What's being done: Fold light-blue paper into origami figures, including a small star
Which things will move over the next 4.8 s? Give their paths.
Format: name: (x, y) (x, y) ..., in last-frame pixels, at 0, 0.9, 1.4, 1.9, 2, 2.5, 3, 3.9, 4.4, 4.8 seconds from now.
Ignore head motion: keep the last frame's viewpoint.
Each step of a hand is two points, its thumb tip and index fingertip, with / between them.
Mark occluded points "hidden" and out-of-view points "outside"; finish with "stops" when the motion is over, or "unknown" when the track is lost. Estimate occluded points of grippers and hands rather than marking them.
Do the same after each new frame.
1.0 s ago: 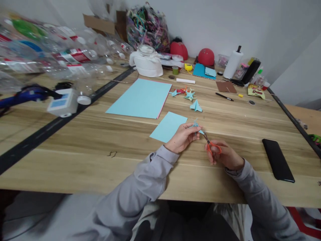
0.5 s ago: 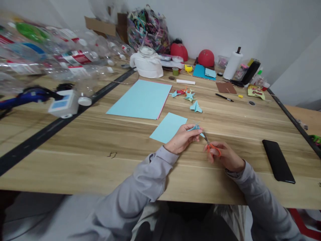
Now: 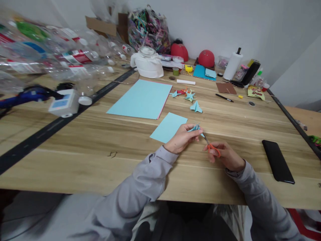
small orange-handled scissors: (210, 145) (210, 145) (210, 145) (210, 145) (210, 145) (210, 146) (210, 145) (210, 145) (213, 143) (214, 140)
left hand: (206, 132)/(202, 132) (206, 132)/(202, 132) (205, 132)/(202, 131) (205, 131)/(201, 131) (205, 131)/(201, 131) (205, 131)/(201, 132) (206, 131)/(201, 132) (205, 131)/(201, 132) (204, 130)/(200, 130) (203, 127)/(203, 122)
right hand: (208, 150)/(204, 153) (209, 150)/(204, 153) (209, 149)/(203, 152) (209, 150)/(203, 153) (209, 150)/(204, 153) (209, 150)/(204, 152) (209, 151)/(204, 153) (209, 151)/(206, 153) (212, 149)/(207, 151) (213, 143)/(208, 146)

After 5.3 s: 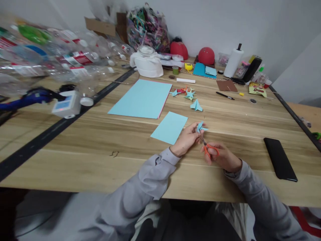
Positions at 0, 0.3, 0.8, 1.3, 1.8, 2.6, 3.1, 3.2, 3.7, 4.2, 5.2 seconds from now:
light-blue origami figure: (200, 127) (199, 127) (206, 132) (205, 131) (202, 127) (200, 127) (201, 127) (201, 127) (200, 126) stops
small orange-handled scissors: (207, 145) (209, 144) (213, 140) (215, 138) (219, 135) (210, 144) (210, 144) (210, 144) (210, 143) stops
left hand: (208, 131)/(206, 126) (196, 134)/(206, 125) (211, 134)/(211, 133) (212, 136)/(210, 131) (205, 132)/(205, 128) (201, 130)/(203, 128) (201, 131)/(203, 127) (201, 130)/(203, 127) (204, 131)/(202, 129) (204, 131)/(202, 126) (204, 131)/(201, 126)
right hand: (207, 149)/(201, 154) (209, 147)/(202, 152) (209, 141)/(211, 134) (212, 138)/(213, 135) (212, 136)/(213, 135) (211, 144)/(204, 151) (212, 144)/(204, 152) (212, 143)/(205, 151) (211, 144)/(205, 152) (212, 144)/(206, 151) (213, 144)/(209, 152)

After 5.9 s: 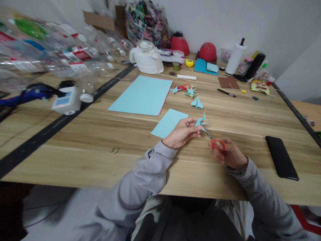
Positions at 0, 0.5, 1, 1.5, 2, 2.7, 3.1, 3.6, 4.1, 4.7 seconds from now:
light-blue origami figure: (200, 123) (200, 123) (200, 123) (200, 123) (200, 121) (199, 122) (199, 124) (202, 128) (207, 133) (207, 137)
small orange-handled scissors: (213, 141) (213, 141) (212, 141) (211, 141) (210, 141) (223, 132) (219, 134) (219, 131) stops
left hand: (205, 129)/(202, 123) (205, 129)/(202, 123) (205, 129)/(203, 124) (205, 129)/(202, 123) (204, 127)/(200, 121) (197, 122)/(204, 124) (198, 129)/(205, 128) (208, 134)/(211, 134) (212, 140)/(210, 140) (211, 140)/(214, 139)
right hand: (214, 143)/(211, 151) (214, 142)/(211, 150) (213, 143)/(210, 150) (212, 144)/(209, 150) (210, 146)/(208, 151) (226, 134)/(223, 132) (218, 139)/(219, 138) (221, 139)/(218, 140) (211, 138)/(209, 138) (210, 140)/(210, 141)

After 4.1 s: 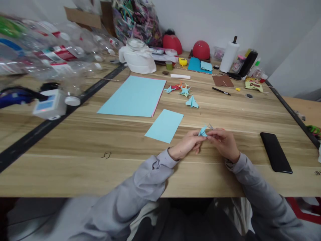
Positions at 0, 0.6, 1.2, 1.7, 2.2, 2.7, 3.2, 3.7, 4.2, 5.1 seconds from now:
light-blue origami figure: (203, 133) (203, 136) (202, 138) (203, 138) (203, 138) (202, 139) (199, 137) (198, 137) (198, 141) (199, 143)

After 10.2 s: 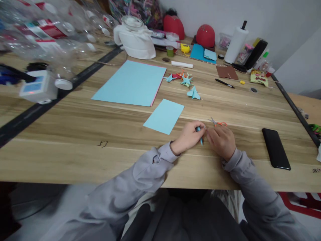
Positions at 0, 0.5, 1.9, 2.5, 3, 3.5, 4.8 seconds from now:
right hand: (208, 131)/(209, 138) (207, 132)/(203, 131) (205, 129)/(204, 132) (205, 129)/(203, 131) (205, 129)/(204, 130) (208, 127)/(206, 128) (209, 125)/(208, 132)

